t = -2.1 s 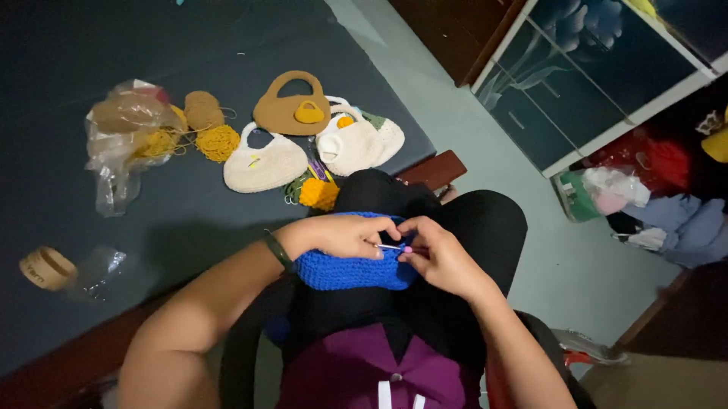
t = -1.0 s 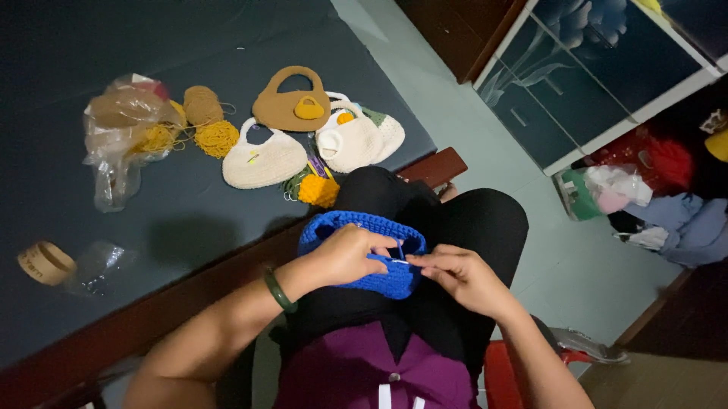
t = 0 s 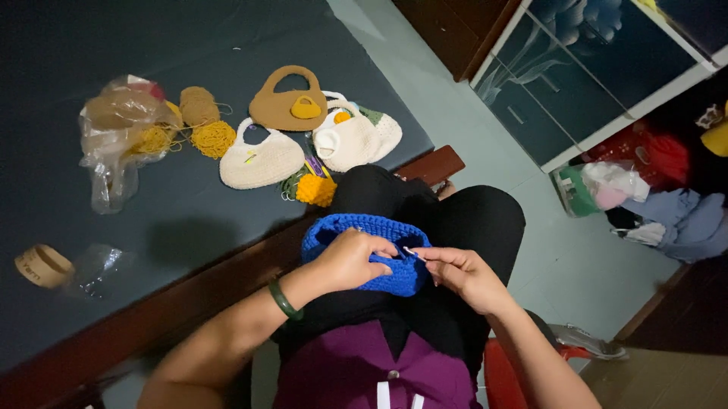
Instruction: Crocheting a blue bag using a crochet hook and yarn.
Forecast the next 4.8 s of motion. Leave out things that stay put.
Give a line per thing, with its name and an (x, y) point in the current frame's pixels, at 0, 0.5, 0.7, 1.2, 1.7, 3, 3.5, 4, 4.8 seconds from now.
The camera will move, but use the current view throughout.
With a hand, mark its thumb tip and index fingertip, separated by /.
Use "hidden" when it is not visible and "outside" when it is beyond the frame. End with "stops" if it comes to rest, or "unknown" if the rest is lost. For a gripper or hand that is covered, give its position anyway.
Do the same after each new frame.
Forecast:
blue crocheted bag with attached yarn: (366, 254) (368, 255) (368, 255) (365, 249) (364, 250) (371, 250) (384, 277) (371, 273) (394, 241)
pink-handled crochet hook: (422, 258) (412, 268) (411, 267) (404, 256) (419, 263) (408, 271) (433, 275) (443, 292) (418, 237)
left hand: (387, 271)/(397, 254) (387, 273)/(396, 257) (388, 271)/(398, 257) (391, 264)/(391, 249) (387, 264)/(391, 251) (395, 277)/(401, 244) (417, 289)/(403, 280) (393, 309)/(395, 296) (389, 257)/(395, 239)
right hand: (432, 266)/(414, 251) (440, 281)/(417, 262) (436, 288)/(416, 262) (405, 270)/(405, 261) (427, 268)/(426, 267) (413, 279)/(423, 259) (442, 276)/(446, 281) (449, 296)/(453, 296) (433, 256)/(418, 237)

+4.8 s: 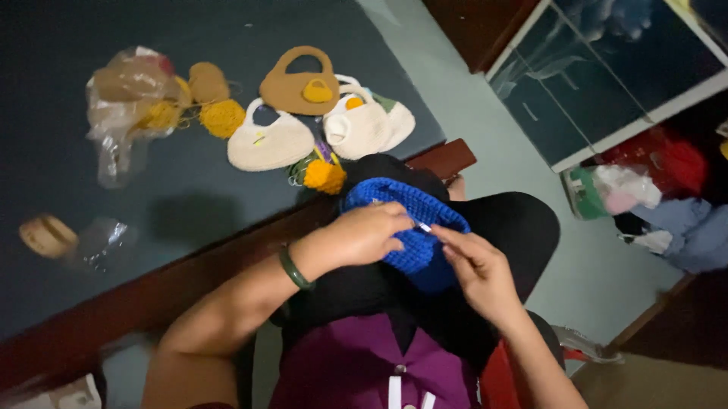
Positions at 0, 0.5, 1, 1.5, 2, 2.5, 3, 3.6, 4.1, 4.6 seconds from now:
blue crocheted bag with attached yarn: (406, 233) (407, 229) (398, 233) (393, 220) (389, 231) (390, 236) (393, 232) (388, 252) (389, 259) (393, 249)
pink-handled crochet hook: (432, 231) (446, 242) (440, 243) (420, 241) (428, 254) (427, 258) (426, 254) (446, 268) (460, 281) (432, 254)
left hand: (400, 248)/(407, 231) (417, 250)/(419, 239) (414, 243)/(418, 234) (412, 248)/(403, 233) (401, 249)/(407, 244) (404, 259)/(410, 233) (401, 265)/(415, 238) (428, 271)/(414, 263) (426, 287)/(423, 274) (400, 261)/(406, 252)
right hand: (446, 251)/(433, 231) (451, 252)/(441, 235) (469, 264)/(444, 241) (422, 249)/(420, 241) (458, 273)/(431, 247) (436, 270)/(424, 254) (431, 266)/(435, 259) (452, 276)/(454, 272) (471, 290)/(469, 285) (436, 261)/(422, 246)

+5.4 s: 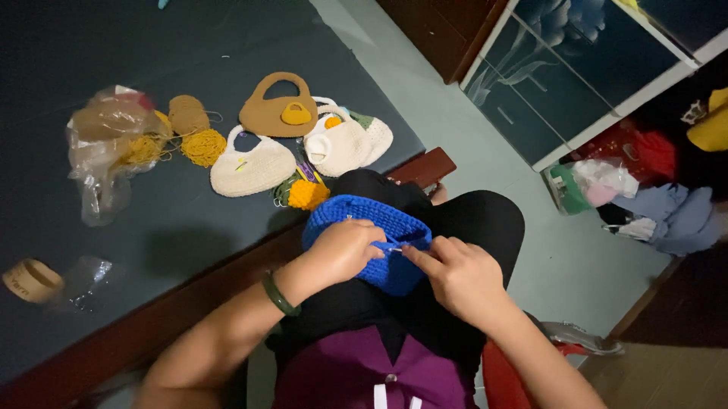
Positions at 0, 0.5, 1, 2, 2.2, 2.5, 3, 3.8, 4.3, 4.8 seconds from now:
blue crocheted bag with attached yarn: (369, 243) (371, 230) (372, 245) (367, 243) (371, 243) (383, 263) (383, 278) (383, 299) (358, 250) (358, 269)
pink-handled crochet hook: (407, 250) (398, 236) (414, 252) (392, 256) (398, 258) (426, 263) (433, 274) (437, 286) (398, 253) (396, 258)
left hand: (380, 253)/(387, 246) (388, 248)/(387, 236) (383, 254)/(383, 246) (383, 265)/(377, 230) (381, 272)/(387, 245) (397, 277)/(400, 259) (413, 275)/(400, 272) (379, 294)/(395, 284) (382, 271)/(378, 256) (383, 282)/(377, 267)
right hand: (428, 260)/(410, 252) (412, 255)/(400, 244) (423, 261)/(404, 247) (398, 270)/(395, 262) (404, 268)/(406, 262) (434, 265)/(435, 265) (436, 277)/(442, 279) (443, 291)/(433, 294) (411, 262)/(397, 251) (402, 265)/(388, 251)

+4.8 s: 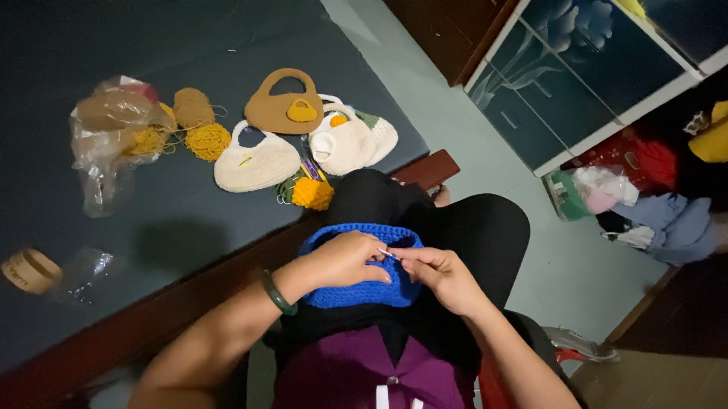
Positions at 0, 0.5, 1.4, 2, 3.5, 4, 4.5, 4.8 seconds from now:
blue crocheted bag with attached yarn: (361, 267) (367, 265) (364, 256) (377, 252) (390, 276) stops
pink-handled crochet hook: (398, 257) (401, 262) (402, 257) (404, 266) (437, 269) (432, 270) (423, 271) (426, 278)
left hand: (385, 281)/(379, 265) (373, 268)/(373, 261) (372, 265)/(377, 254) (377, 264)/(389, 251) (429, 278)/(415, 264) (425, 275)/(422, 252) (411, 296)/(394, 254) (396, 284)/(408, 241)
right hand: (405, 264)/(391, 249) (425, 266)/(406, 261) (420, 267)/(391, 249) (416, 281)/(401, 262) (447, 274)/(450, 274) (439, 285)/(440, 281) (427, 282)/(434, 274) (433, 288)/(437, 276)

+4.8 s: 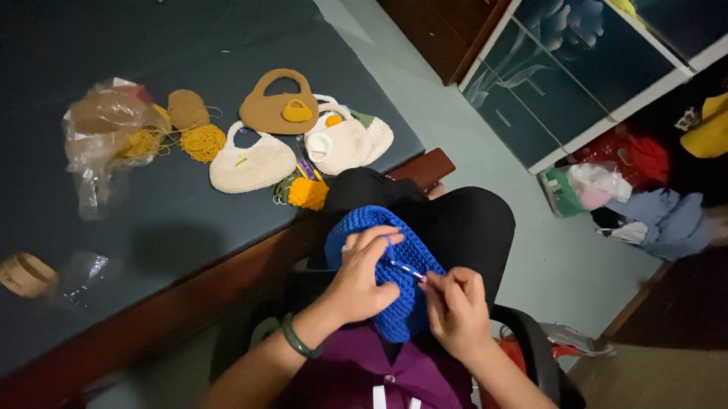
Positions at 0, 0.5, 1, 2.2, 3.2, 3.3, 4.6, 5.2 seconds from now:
blue crocheted bag with attached yarn: (386, 272) (392, 274) (392, 267) (357, 251) (364, 264) (365, 259) (366, 262) (364, 254)
pink-handled crochet hook: (421, 277) (443, 267) (454, 277) (400, 242) (396, 263) (397, 258) (397, 270) (386, 267)
left hand: (390, 283)/(402, 241) (437, 290)/(428, 249) (424, 291)/(431, 272) (378, 259)/(368, 247) (361, 263)/(369, 260) (366, 257)/(369, 254) (357, 268)/(360, 270) (367, 275)/(375, 240)
right hand: (428, 288)/(432, 276) (452, 267)/(462, 273) (470, 287)/(463, 275) (411, 250)/(399, 241) (419, 268)/(401, 262) (421, 266)/(402, 258) (407, 283)/(393, 266) (388, 277)/(394, 263)

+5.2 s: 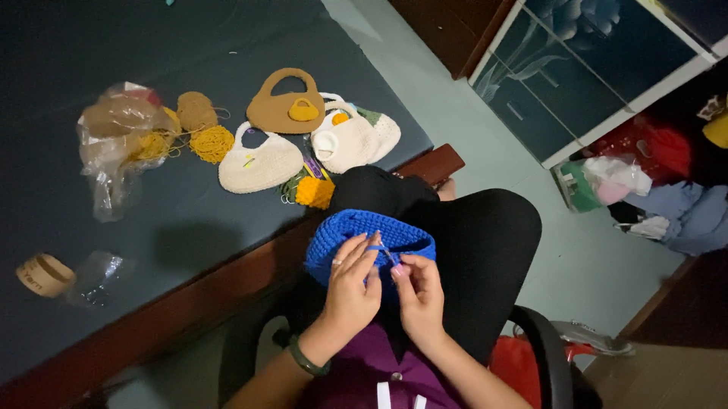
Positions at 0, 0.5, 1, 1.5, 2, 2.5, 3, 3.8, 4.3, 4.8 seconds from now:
blue crocheted bag with attached yarn: (371, 251) (379, 254) (407, 273) (399, 262) (391, 276) (368, 266) (366, 264) (368, 239) (388, 239) (365, 237)
pink-handled crochet hook: (394, 264) (423, 261) (453, 266) (457, 276) (436, 270) (399, 244) (398, 242) (401, 242) (398, 238) (413, 257)
left hand: (374, 272)/(381, 237) (383, 272)/(396, 252) (438, 266)/(423, 258) (418, 279)/(429, 263) (383, 268)/(399, 260) (374, 266)/(368, 251) (376, 267)/(365, 258) (379, 252)/(372, 245) (391, 257)/(383, 241) (382, 250)/(375, 250)
right hand: (396, 274)/(402, 260) (431, 262)/(433, 263) (464, 280)/(459, 267) (468, 280)/(467, 282) (443, 279)/(433, 271) (408, 253)/(389, 241) (407, 253)/(391, 237) (424, 257)/(404, 245) (411, 249)/(394, 241) (427, 264)/(398, 249)

